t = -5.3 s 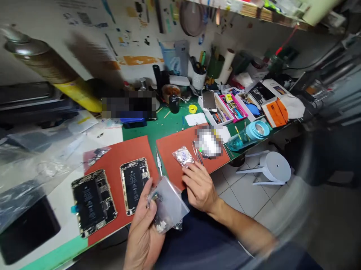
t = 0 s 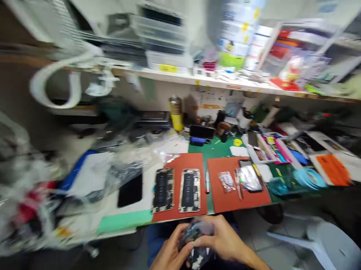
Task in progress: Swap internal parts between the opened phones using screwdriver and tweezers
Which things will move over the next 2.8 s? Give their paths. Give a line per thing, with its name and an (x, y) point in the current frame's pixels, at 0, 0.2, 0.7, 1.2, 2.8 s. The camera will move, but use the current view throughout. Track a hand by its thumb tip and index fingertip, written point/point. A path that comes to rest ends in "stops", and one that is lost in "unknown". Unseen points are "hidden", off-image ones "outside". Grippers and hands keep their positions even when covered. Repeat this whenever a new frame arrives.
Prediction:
clear bag of phone parts: (197, 244) (194, 237) (212, 216) (213, 215) (142, 150)
large clear plastic bag: (129, 170) (129, 170) (136, 168) (125, 170) (122, 198)
left hand: (193, 246)/(195, 231) (162, 221)/(167, 207) (153, 156)/(153, 150) (143, 157)/(143, 155) (124, 182)/(128, 187)
right hand: (190, 246)/(188, 231) (194, 231)/(189, 226) (209, 208)/(206, 206) (211, 208)/(208, 204) (126, 156)/(134, 161)

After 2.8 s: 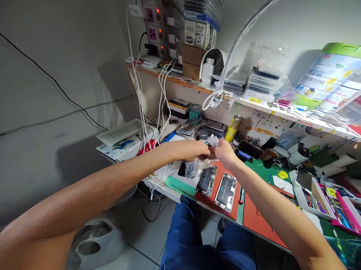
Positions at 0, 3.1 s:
large clear plastic bag: (193, 167) (198, 155)
left hand: (199, 157)/(200, 161) (192, 148)/(194, 149)
right hand: (204, 142)/(204, 147) (256, 191)/(259, 195)

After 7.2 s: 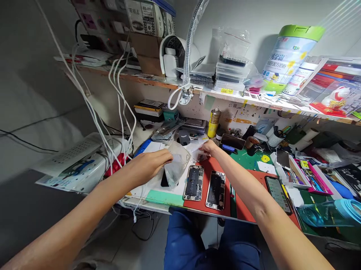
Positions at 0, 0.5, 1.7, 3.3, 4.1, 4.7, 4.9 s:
large clear plastic bag: (176, 165) (176, 166) (178, 168) (178, 173) (155, 121) (164, 116) (154, 124)
left hand: (166, 162)/(171, 165) (179, 164)/(181, 149) (171, 160)/(174, 166) (160, 165)/(167, 170) unknown

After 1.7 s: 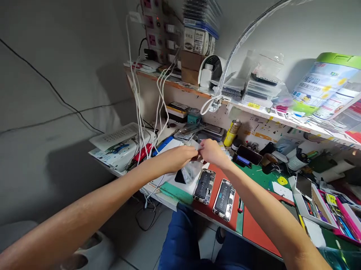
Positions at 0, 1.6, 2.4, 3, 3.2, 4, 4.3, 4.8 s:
large clear plastic bag: (191, 168) (190, 172) (179, 121) (188, 118) (178, 123) stops
opened phone with white frame: (225, 200) (225, 200) (225, 200) (225, 200) (225, 200) (226, 196) (225, 198) (224, 239)
left hand: (190, 158)/(191, 164) (181, 160)/(185, 166) unknown
right hand: (194, 152)/(197, 152) (185, 163)/(187, 161) (176, 107)/(179, 109) (182, 122)/(182, 120) (215, 152)/(209, 156) (241, 223)/(236, 231) (239, 213)/(230, 219) (237, 242)/(224, 248)

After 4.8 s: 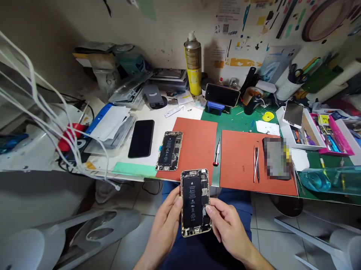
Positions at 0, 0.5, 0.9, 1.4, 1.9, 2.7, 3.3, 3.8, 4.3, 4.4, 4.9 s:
opened phone with white frame: (195, 202) (194, 205) (195, 205) (196, 202) (196, 200) (197, 200) (196, 202) (197, 187) (198, 172) stops
silver and red screwdriver: (217, 153) (217, 153) (217, 153) (217, 153) (217, 153) (217, 153) (217, 153) (216, 146) (237, 147) (237, 146) (239, 150)
left hand: (182, 196)/(186, 184) (195, 190)/(194, 183) (198, 192)/(197, 184) (207, 203)/(197, 185) (207, 204)/(196, 185) (208, 201)/(197, 185) (205, 199)/(195, 181) unknown
right hand: (206, 205)/(197, 209) (203, 219)/(196, 215) (206, 213)/(197, 215) (209, 212)/(199, 210) (209, 210)/(200, 210) (210, 206)/(202, 210) (211, 202)/(206, 212) (217, 153)/(217, 155) (238, 152)/(238, 158) (240, 153)/(241, 158) (205, 172)/(204, 181)

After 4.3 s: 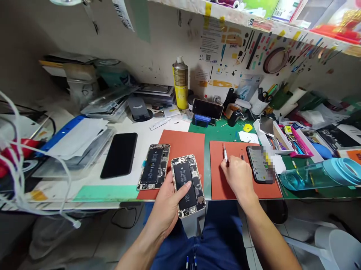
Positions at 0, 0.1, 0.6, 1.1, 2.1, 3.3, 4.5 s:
opened phone with white frame: (188, 185) (188, 184) (190, 183) (190, 183) (190, 183) (191, 177) (189, 166)
opened phone with blue tab: (155, 167) (155, 167) (155, 167) (155, 167) (155, 167) (155, 167) (152, 149)
left hand: (196, 180)/(187, 166) (196, 178)/(188, 165) (196, 178)/(190, 166) (195, 177)/(190, 166) (196, 178)/(190, 165) (192, 169)/(193, 161) (159, 156)/(146, 144)
right hand: (226, 161)/(227, 167) (228, 161)/(230, 167) (197, 183)/(196, 194) (201, 184)/(194, 187) (198, 184)/(195, 189) (187, 189)/(198, 169) unknown

